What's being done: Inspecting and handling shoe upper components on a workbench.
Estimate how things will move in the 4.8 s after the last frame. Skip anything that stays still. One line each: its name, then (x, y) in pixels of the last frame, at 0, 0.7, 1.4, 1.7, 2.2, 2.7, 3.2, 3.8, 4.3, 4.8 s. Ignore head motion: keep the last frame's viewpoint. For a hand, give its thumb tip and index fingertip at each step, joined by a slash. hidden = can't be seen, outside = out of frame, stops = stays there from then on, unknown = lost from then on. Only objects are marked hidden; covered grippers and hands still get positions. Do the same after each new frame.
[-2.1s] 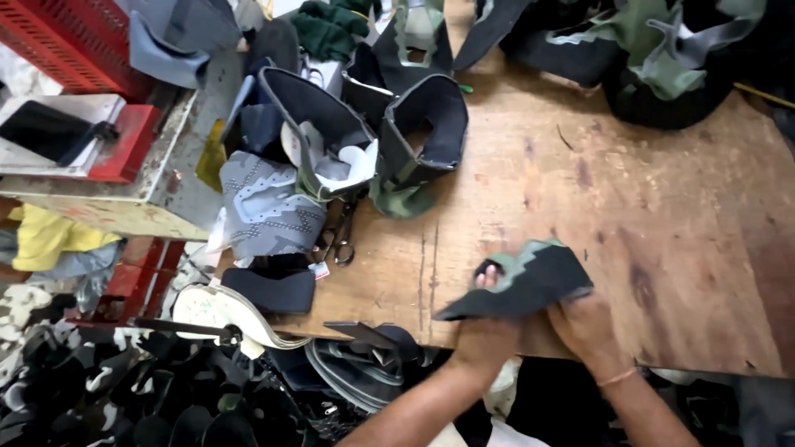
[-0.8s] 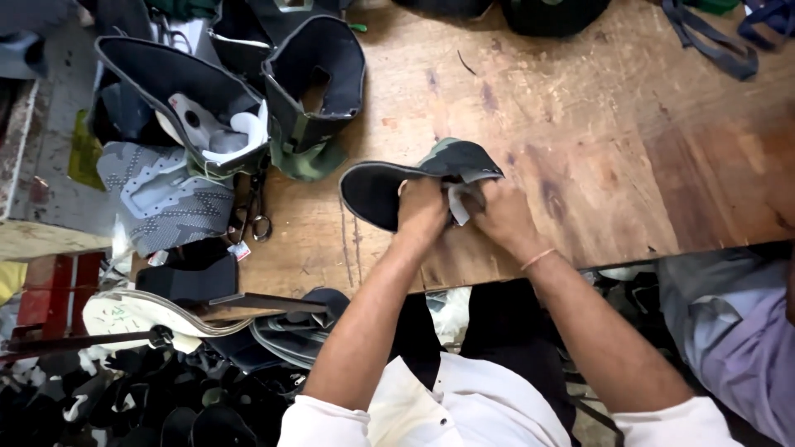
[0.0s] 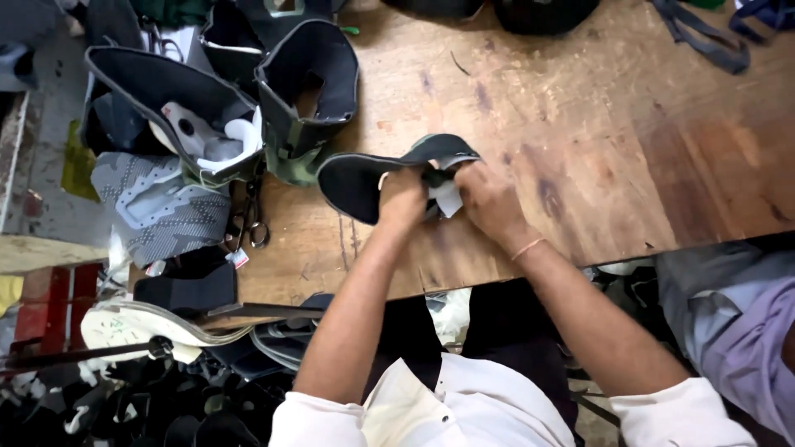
black and green shoe upper: (397, 171) (405, 171) (397, 173) (393, 171) (398, 172) (396, 176) (399, 179) (410, 176) (414, 180) (398, 185)
left hand: (424, 176)/(431, 171) (433, 183)/(430, 179) (425, 175)/(421, 173) (415, 179)/(414, 178) (415, 181)/(416, 183) (411, 183)/(415, 180) (413, 197)/(414, 174) (425, 180)/(433, 173) (426, 205)/(430, 173) (413, 195)/(416, 182)
right hand: (463, 181)/(464, 174) (448, 189)/(452, 174) (444, 208)/(439, 193) (443, 203)/(443, 187) (427, 191)/(434, 179) (434, 187)/(437, 180) (448, 183)/(446, 181) (453, 197)/(450, 191) (438, 237)/(444, 199) (425, 224)/(423, 192)

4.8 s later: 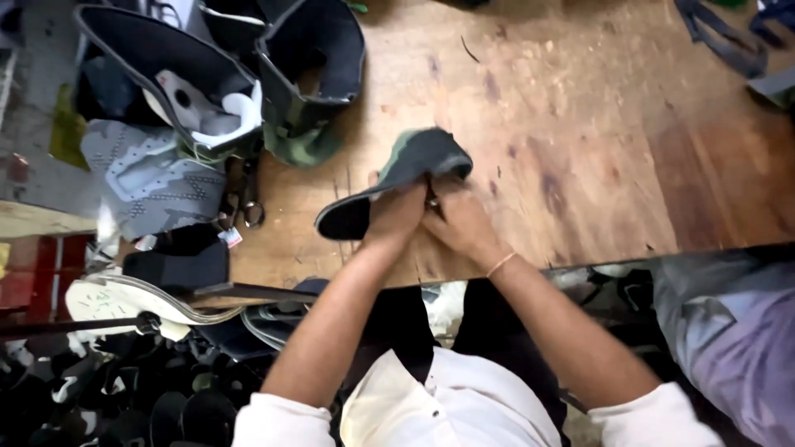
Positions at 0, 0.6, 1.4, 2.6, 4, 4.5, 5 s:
black and green shoe upper: (404, 174) (407, 180) (406, 179) (397, 167) (414, 189) (437, 172) (418, 179)
left hand: (419, 185)/(423, 172) (416, 174)/(422, 163) (415, 195)/(414, 191) (401, 183)/(401, 184) (422, 235)/(417, 223) (401, 190)/(392, 178) (393, 206)/(388, 195)
right hand: (430, 217)/(429, 184) (442, 205)/(445, 187) (425, 214)/(425, 178) (432, 199)/(428, 186) (437, 200)/(422, 178) (446, 235)/(434, 203) (436, 237)/(432, 196)

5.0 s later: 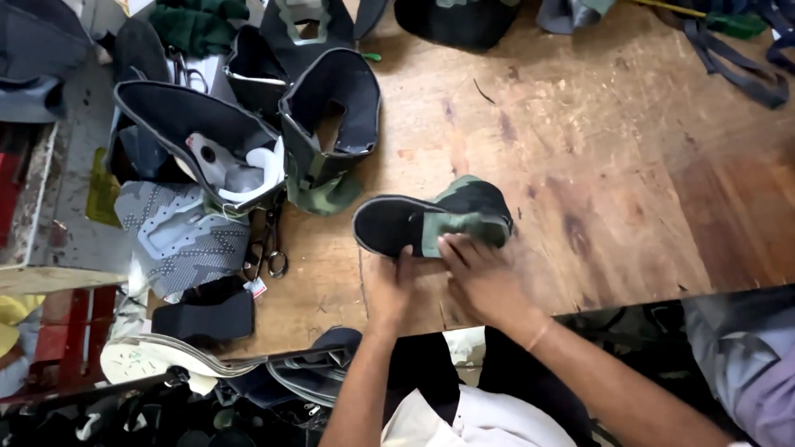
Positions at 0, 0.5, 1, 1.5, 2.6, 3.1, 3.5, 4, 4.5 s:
black and green shoe upper: (432, 221) (460, 229) (445, 230) (438, 225) (498, 282) (497, 249) (535, 257) (542, 300) (512, 332)
left hand: (409, 250)/(403, 238) (475, 283)/(472, 263) (466, 286)/(458, 254) (466, 286)/(452, 249) (490, 304)/(491, 262) (468, 291)/(476, 257) (488, 318)/(487, 299) (437, 342)/(452, 315) (453, 400)/(487, 360)
right hand: (453, 279)/(447, 238) (469, 281)/(470, 244) (473, 270)/(461, 238) (471, 260)/(457, 238) (477, 290)/(471, 248) (501, 273)/(493, 242) (492, 298)/(495, 261) (587, 357)/(571, 357) (582, 372)/(573, 393)

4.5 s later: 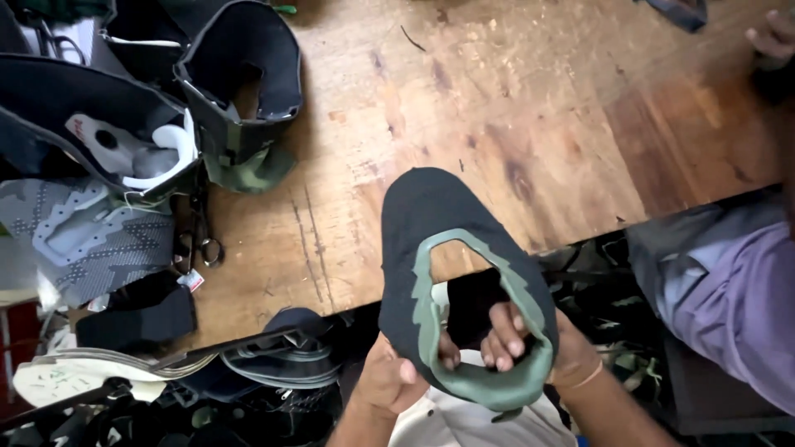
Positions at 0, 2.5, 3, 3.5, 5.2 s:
left hand: (410, 370)/(441, 320) (298, 384)/(294, 383) (323, 381)/(321, 373) (420, 267)/(413, 277) (312, 208)/(225, 218)

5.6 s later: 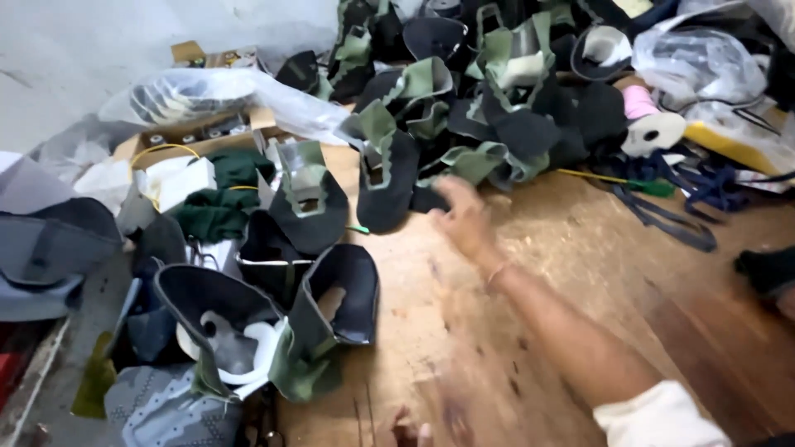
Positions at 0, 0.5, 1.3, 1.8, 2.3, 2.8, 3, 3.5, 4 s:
black and green shoe upper with white padding: (457, 178) (472, 238) (545, 364) (540, 391) (532, 382) (544, 342) (547, 345) (499, 388) (560, 443)
right hand: (431, 221)/(438, 190) (461, 192)/(465, 188) (592, 266)/(567, 253) (591, 407)/(597, 382) (540, 417)/(542, 390) (544, 379)/(538, 360) (542, 388)/(539, 366) outside/(489, 423) (518, 421)/(510, 399)

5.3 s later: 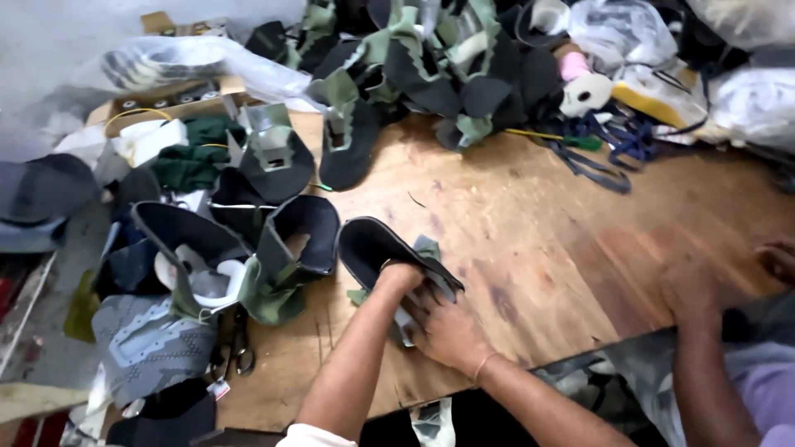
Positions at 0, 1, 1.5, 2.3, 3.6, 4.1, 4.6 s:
black and green shoe upper with white padding: (395, 263) (417, 290) (415, 288) (399, 292) (406, 301) (403, 278) (441, 345)
left hand: (419, 271)/(420, 268) (412, 320)/(411, 312) (424, 322)/(425, 317) (418, 300)/(413, 304) (416, 311)/(417, 298) (417, 349)/(408, 340) (436, 352)/(442, 327)
right hand: (409, 329)/(406, 298) (413, 342)/(419, 322) (408, 343)/(417, 332) (414, 344)/(420, 328) (408, 341)/(417, 305) (396, 310)/(406, 280) (486, 358)/(492, 345)

